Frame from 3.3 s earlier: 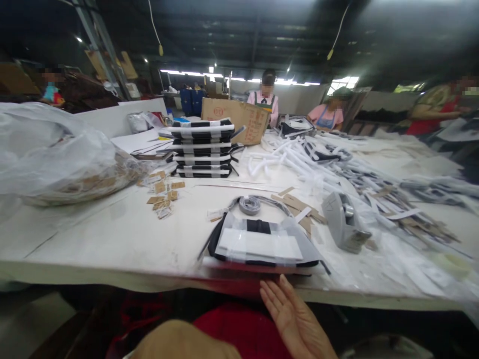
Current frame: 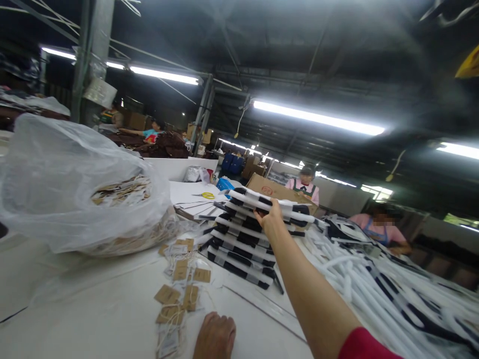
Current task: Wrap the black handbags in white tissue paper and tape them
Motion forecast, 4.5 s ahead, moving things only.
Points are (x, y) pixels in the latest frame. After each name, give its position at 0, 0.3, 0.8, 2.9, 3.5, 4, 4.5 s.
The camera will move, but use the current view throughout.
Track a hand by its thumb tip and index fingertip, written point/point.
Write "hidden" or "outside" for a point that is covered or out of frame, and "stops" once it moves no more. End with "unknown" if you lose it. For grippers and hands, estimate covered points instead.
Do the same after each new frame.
tissue-wrapped black handbag: (269, 204) (266, 207) (265, 208) (253, 203) (253, 203) hidden hidden
left hand: (225, 329)/(231, 337) (225, 329)/(231, 335) (225, 329)/(232, 333) (227, 330)/(230, 337) outside unknown

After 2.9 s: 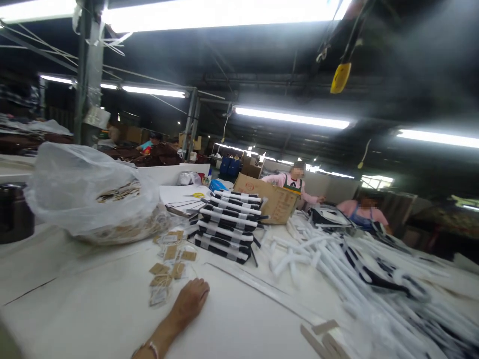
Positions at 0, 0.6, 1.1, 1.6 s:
left hand: (205, 289)/(207, 295) (226, 316)/(230, 312) outside unknown

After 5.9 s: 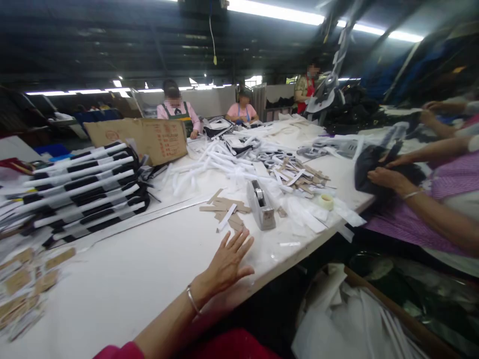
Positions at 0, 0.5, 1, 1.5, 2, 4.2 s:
small white tissue piece: hidden (244, 269) (246, 262) (266, 248) (273, 190) hidden
left hand: (251, 271)/(251, 241) (240, 276)/(240, 249) (231, 256)/(238, 256) (261, 239)/(263, 245) (266, 253)/(270, 248) unknown

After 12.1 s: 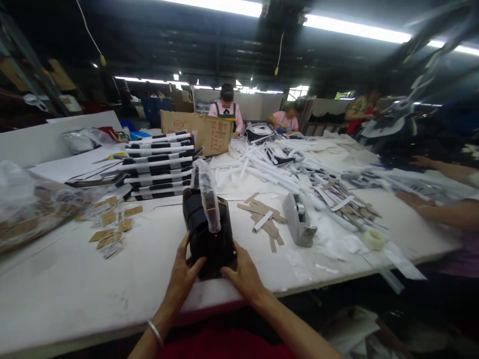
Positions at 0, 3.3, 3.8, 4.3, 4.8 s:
white tissue sleeve: hidden (326, 243) (264, 294) (231, 281) (205, 292)
right hand: (227, 270)/(233, 239) (330, 235)/(339, 243) (272, 309)/(279, 310) (239, 262)/(241, 269) (215, 259)/(219, 264)

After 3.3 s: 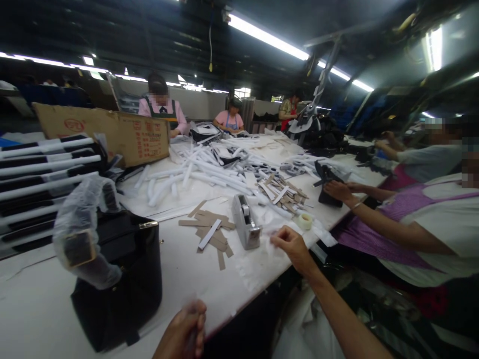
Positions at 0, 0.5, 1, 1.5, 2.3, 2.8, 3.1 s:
black handbag with covered strap: (118, 274) (118, 274) (118, 274) (118, 274) (86, 287) (97, 281) (98, 280)
white tissue sleeve: (267, 245) (199, 353) outside outside outside outside outside
right hand: (270, 237)/(278, 242) outside (151, 335)/(161, 337) (116, 341)/(131, 340) (70, 354)/(100, 339) (81, 358)/(105, 345) outside/(105, 350)

